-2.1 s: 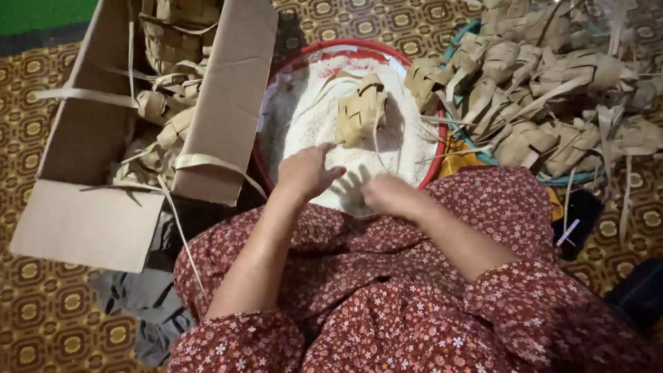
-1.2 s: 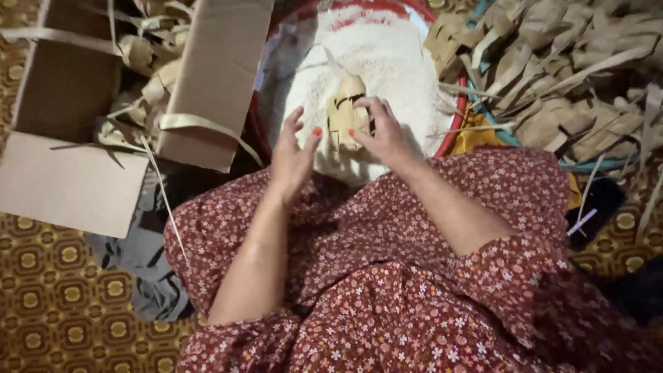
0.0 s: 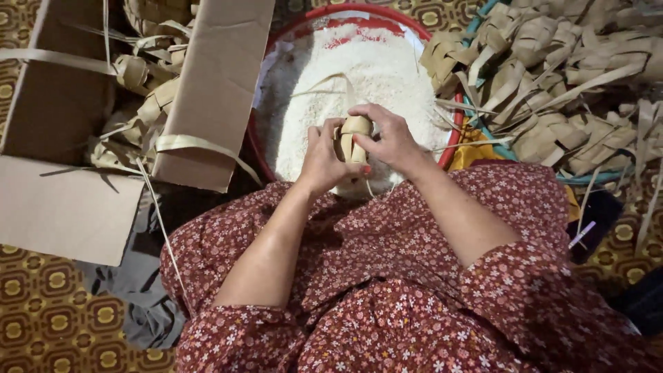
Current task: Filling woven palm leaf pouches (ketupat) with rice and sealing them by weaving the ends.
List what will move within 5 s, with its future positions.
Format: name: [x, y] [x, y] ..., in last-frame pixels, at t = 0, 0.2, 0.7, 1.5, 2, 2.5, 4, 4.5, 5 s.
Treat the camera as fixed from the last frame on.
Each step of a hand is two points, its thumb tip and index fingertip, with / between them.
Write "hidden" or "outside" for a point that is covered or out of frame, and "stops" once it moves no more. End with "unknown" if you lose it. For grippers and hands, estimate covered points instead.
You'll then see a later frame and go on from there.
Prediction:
left hand: [371, 174]/[344, 126] [374, 174]/[342, 122] [382, 178]/[361, 110] [376, 161]/[347, 91] [373, 167]/[358, 103] [377, 159]/[364, 107] [374, 167]/[356, 102] stops
right hand: [351, 137]/[348, 112] [352, 127]/[349, 112] [381, 125]/[375, 116] [354, 139]/[355, 105] [368, 107]/[359, 99] [382, 129]/[377, 117] [397, 73]/[376, 79] [397, 100]/[388, 100] [362, 142]/[359, 127]

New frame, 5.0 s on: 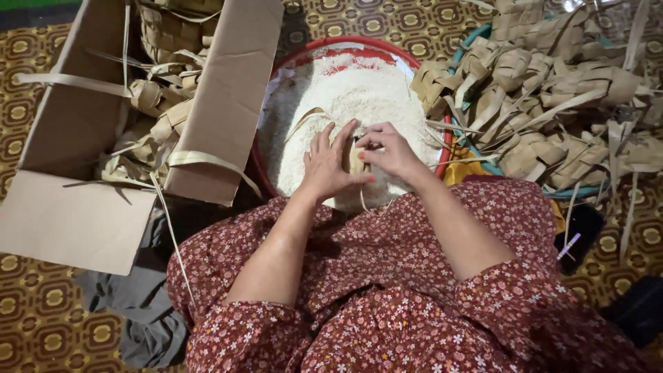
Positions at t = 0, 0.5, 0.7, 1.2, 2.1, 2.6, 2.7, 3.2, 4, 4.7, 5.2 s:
right hand: [361, 159]/[358, 145] [370, 157]/[368, 150] [386, 138]/[394, 128] [379, 130]/[373, 112] [375, 144]/[385, 139] [401, 100]/[387, 102] [397, 96]/[381, 98] [399, 126]/[391, 125] [374, 139]/[374, 144] [385, 132]/[386, 130] [402, 99]/[398, 99]

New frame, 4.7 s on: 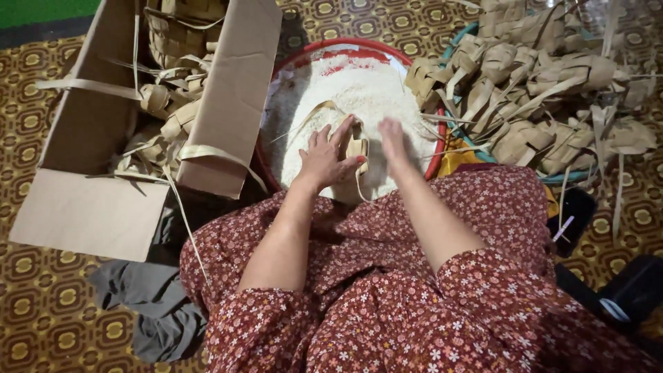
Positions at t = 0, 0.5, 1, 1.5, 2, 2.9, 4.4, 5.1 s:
woven palm leaf pouch: [355, 146] [355, 148] [355, 146] [356, 148] [357, 149] [350, 138] [362, 127] [346, 112]
left hand: [366, 159]/[352, 118] [367, 160]/[351, 118] [367, 158]/[352, 117] [367, 158]/[353, 118] [367, 159]/[353, 119] [353, 194]/[338, 132] [366, 154]/[321, 89] [372, 138]/[311, 88]
right hand: [381, 121]/[382, 120] [395, 87]/[392, 88] [366, 132]/[370, 131] [401, 77]/[387, 80] [371, 132]/[360, 141] [341, 164]/[352, 138] [382, 119]/[373, 106] [371, 108]/[354, 116]

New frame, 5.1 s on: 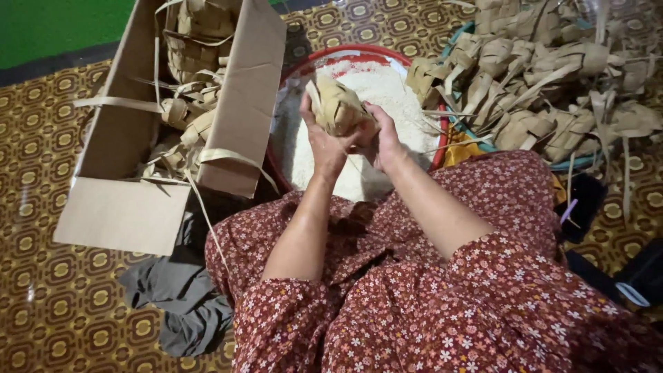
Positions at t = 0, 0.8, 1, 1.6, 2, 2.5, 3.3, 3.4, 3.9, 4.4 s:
woven palm leaf pouch: [341, 109] [365, 102] [367, 90] [348, 106] [347, 107] [337, 104] [358, 113] [360, 114] [353, 129] [362, 132]
left hand: [367, 131]/[307, 88] [381, 124]/[350, 76] [383, 114]/[350, 61] [377, 122]/[320, 81] [371, 118]/[317, 80] [352, 111]/[304, 83] [380, 148]/[340, 86] [381, 158]/[334, 81] [345, 146]/[329, 108] [367, 141]/[343, 106]
right hand: [364, 104]/[349, 113] [378, 103]/[355, 111] [378, 89]/[358, 92] [377, 105]/[369, 95] [372, 114]/[360, 114] [375, 117]/[362, 113] [373, 116]/[353, 115] [379, 110]/[364, 96] [372, 126]/[361, 103] [361, 115]/[356, 115]

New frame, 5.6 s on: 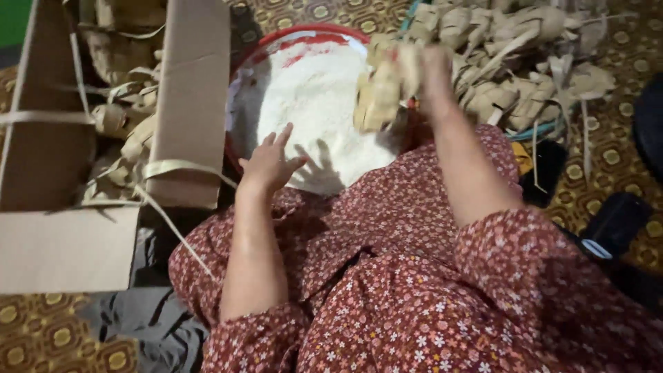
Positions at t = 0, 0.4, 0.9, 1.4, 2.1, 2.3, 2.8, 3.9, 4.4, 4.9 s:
woven palm leaf pouch: [381, 95] hidden hidden hidden hidden hidden hidden hidden hidden [475, 2]
woven palm leaf pouch: [385, 50] [385, 50] [385, 50] [385, 50] [385, 50] [385, 50] [385, 50] [385, 50] [385, 50] [375, 59]
left hand: [307, 160]/[292, 127] [302, 158]/[286, 127] [270, 205]/[252, 196] [223, 189]/[234, 193] [301, 211]/[296, 212] [307, 219]/[304, 222] [270, 191]/[291, 182] [301, 211]/[297, 216] [303, 198]/[305, 196] [329, 166]/[322, 146]

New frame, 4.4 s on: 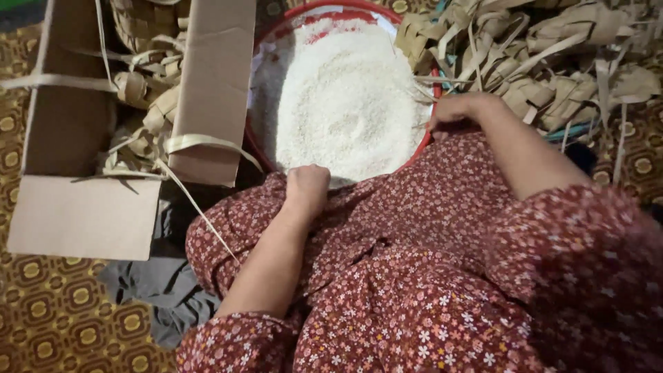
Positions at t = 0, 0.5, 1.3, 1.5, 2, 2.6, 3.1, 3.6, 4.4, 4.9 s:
woven palm leaf pouch: [418, 39] [410, 49] [328, 112] [335, 114] [340, 121] [325, 129] [336, 134] [336, 133] [337, 125] [338, 136]
left hand: [321, 187]/[323, 185] [356, 159]/[349, 137] [360, 141]/[300, 94] [362, 148]/[306, 94] [365, 147]/[322, 102] [354, 137]/[317, 109] [349, 147]/[319, 113] [348, 148]/[320, 113] [349, 142]/[330, 102] [357, 143]/[332, 105]
right hand: [427, 138]/[433, 138] [419, 38]/[413, 34] [365, 117]/[362, 75] [354, 119]/[347, 88] [349, 113]/[338, 114] [350, 127]/[336, 123] [384, 132]/[378, 120] [337, 128]/[334, 109] [373, 113]/[383, 105] [371, 63]/[354, 70]

